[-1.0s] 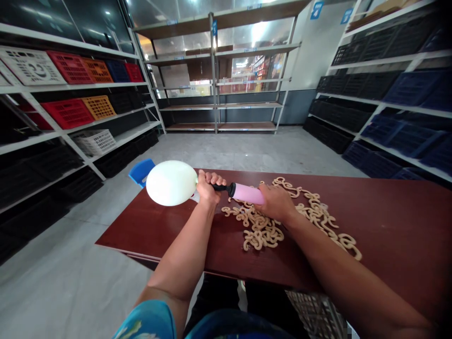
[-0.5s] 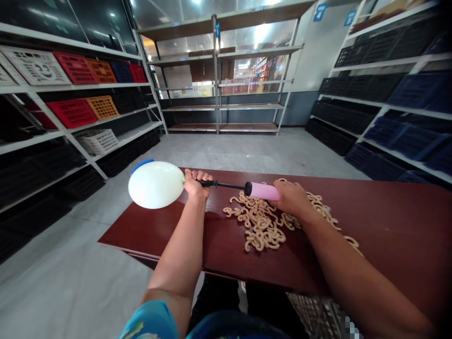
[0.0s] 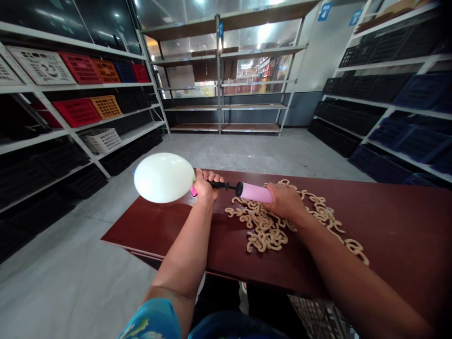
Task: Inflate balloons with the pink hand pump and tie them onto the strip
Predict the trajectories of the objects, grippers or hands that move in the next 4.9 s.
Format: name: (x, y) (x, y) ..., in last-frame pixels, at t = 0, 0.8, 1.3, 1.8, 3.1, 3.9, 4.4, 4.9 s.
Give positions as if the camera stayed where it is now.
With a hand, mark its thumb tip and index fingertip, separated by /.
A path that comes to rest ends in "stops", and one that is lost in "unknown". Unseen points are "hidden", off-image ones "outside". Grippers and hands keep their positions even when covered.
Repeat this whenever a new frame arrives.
white balloon: (165, 178) (167, 178) (168, 183) (152, 180) (172, 180) (172, 172) (227, 166) (299, 159)
pink hand pump: (249, 191) (249, 193) (253, 193) (256, 191) (250, 193) (297, 200) (309, 213) (309, 213)
left hand: (199, 167)/(204, 180) (203, 168)/(209, 180) (202, 169)/(208, 181) (191, 167)/(197, 178) (208, 170)/(214, 182) (216, 174)/(221, 181) unknown
right hand: (265, 200)/(268, 192) (264, 201)/(268, 193) (267, 202)/(271, 193) (273, 199)/(276, 193) (262, 202)/(267, 194) (281, 196)/(279, 184) (254, 210)/(252, 185) unknown

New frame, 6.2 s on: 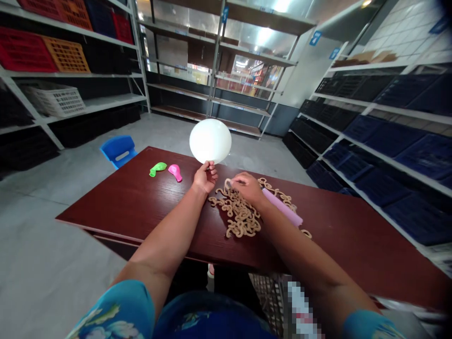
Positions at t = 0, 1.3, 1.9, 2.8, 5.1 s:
white balloon: (210, 141) (259, 160) (230, 148) (230, 159) (233, 151)
small curved beige piece: (228, 183) (222, 165) (225, 173) (228, 181) (237, 184)
left hand: (210, 161)/(212, 163) (228, 172)/(228, 177) (228, 172)/(224, 173) (225, 173)/(225, 183) (237, 179)/(236, 188)
right hand: (232, 182)/(231, 183) (219, 152)/(219, 153) (230, 175)/(227, 176) (231, 182)/(229, 184) (243, 176)/(241, 178)

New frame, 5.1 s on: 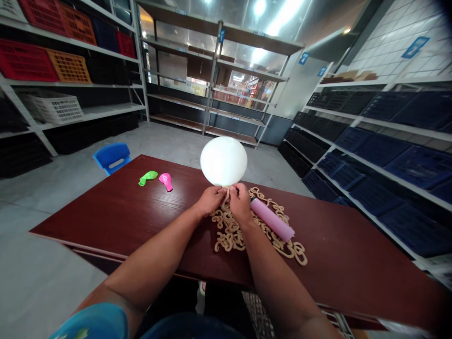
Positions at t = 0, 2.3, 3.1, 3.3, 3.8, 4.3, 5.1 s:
pink hand pump: (268, 217) (268, 217) (268, 217) (268, 217) (261, 210) (243, 207) (227, 197)
pink balloon: (166, 180) (171, 180) (229, 193) (226, 195) (201, 181) (195, 180) (181, 183)
left hand: (228, 189)/(227, 198) (179, 183)/(176, 185) (232, 210)/(231, 204) (231, 204)/(231, 206) (208, 179)/(210, 176) (203, 178)/(203, 174) (196, 173)/(195, 174)
right hand: (234, 186)/(232, 188) (234, 187)/(234, 182) (233, 190)/(230, 192) (230, 194)/(229, 189) (261, 220)/(270, 211) (251, 219)/(254, 204) (235, 208)/(238, 193)

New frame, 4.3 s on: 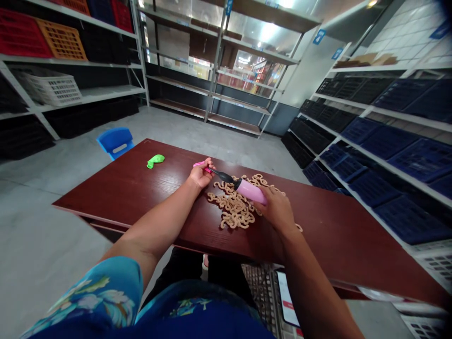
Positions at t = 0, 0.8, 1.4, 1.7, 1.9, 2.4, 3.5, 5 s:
pink hand pump: (248, 190) (232, 181) (230, 182) (232, 179) (237, 176) (235, 178) (233, 176) (240, 176)
pink balloon: (201, 165) (188, 167) (189, 167) (171, 156) (162, 151) (182, 158) (174, 150) (165, 149)
left hand: (209, 163)/(209, 159) (202, 157)/(202, 158) (197, 155)/(203, 163) (180, 147)/(189, 161) (172, 144)/(182, 156) (194, 151)/(201, 166) (195, 146)/(199, 161) (195, 146)/(199, 162)
right hand: (255, 201)/(258, 188) (240, 192)/(244, 178) (237, 194)/(240, 176) (243, 190)/(245, 181) (248, 187)/(250, 179) (243, 186)/(247, 178) (243, 185)/(245, 178) (249, 184)/(252, 178)

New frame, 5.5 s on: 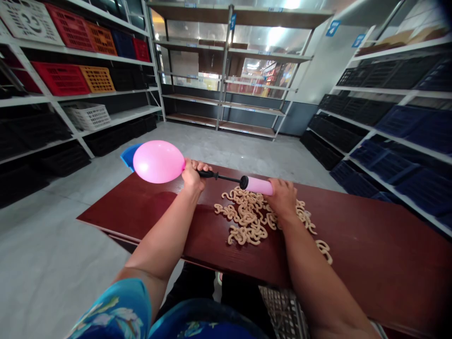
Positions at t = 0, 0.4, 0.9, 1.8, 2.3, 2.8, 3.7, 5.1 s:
pink hand pump: (253, 184) (250, 185) (255, 184) (253, 184) (242, 186) (254, 185) (252, 184) (240, 187)
pink balloon: (159, 162) (172, 167) (164, 162) (156, 161) (173, 165) (146, 163) (146, 163) (169, 166)
left hand: (187, 155)/(194, 169) (197, 161)/(203, 173) (191, 157)/(196, 168) (188, 157)/(192, 168) (202, 161)/(205, 174) (183, 155)/(187, 167) (183, 156)/(187, 168) (201, 163)/(205, 175)
right hand: (267, 190)/(269, 182) (263, 191)/(265, 184) (267, 191)/(269, 183) (265, 194)/(266, 182) (255, 195)/(256, 185) (267, 194)/(268, 183) (266, 192)/(268, 183) (254, 194)/(256, 185)

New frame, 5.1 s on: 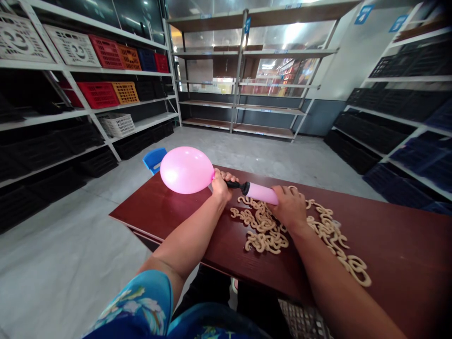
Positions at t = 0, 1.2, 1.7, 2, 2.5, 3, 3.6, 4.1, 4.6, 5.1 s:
pink hand pump: (258, 192) (264, 194) (290, 213) (307, 216) (319, 227) stops
pink balloon: (187, 169) (186, 171) (187, 168) (204, 144) (272, 162) (320, 165) (277, 145) (218, 142) (225, 156) (235, 143)
small curved beige piece: hidden hidden hidden hidden hidden hidden hidden hidden (257, 179) (247, 176)
left hand: (217, 167)/(221, 179) (221, 169)/(224, 180) (219, 168)/(224, 177) (234, 169)/(231, 183) (268, 201)/(266, 205) (275, 207)/(270, 213) (242, 175)/(239, 179) (230, 173)/(229, 176) (228, 172)/(228, 175) (234, 173)/(235, 176)
right hand: (273, 200)/(275, 190) (259, 203)/(262, 181) (271, 206)/(264, 191) (288, 208)/(286, 195) (258, 207)/(256, 193) (269, 199)/(263, 195) (265, 197)/(263, 191) (251, 203)/(245, 199) (256, 181)/(256, 181) (255, 177)/(253, 178)

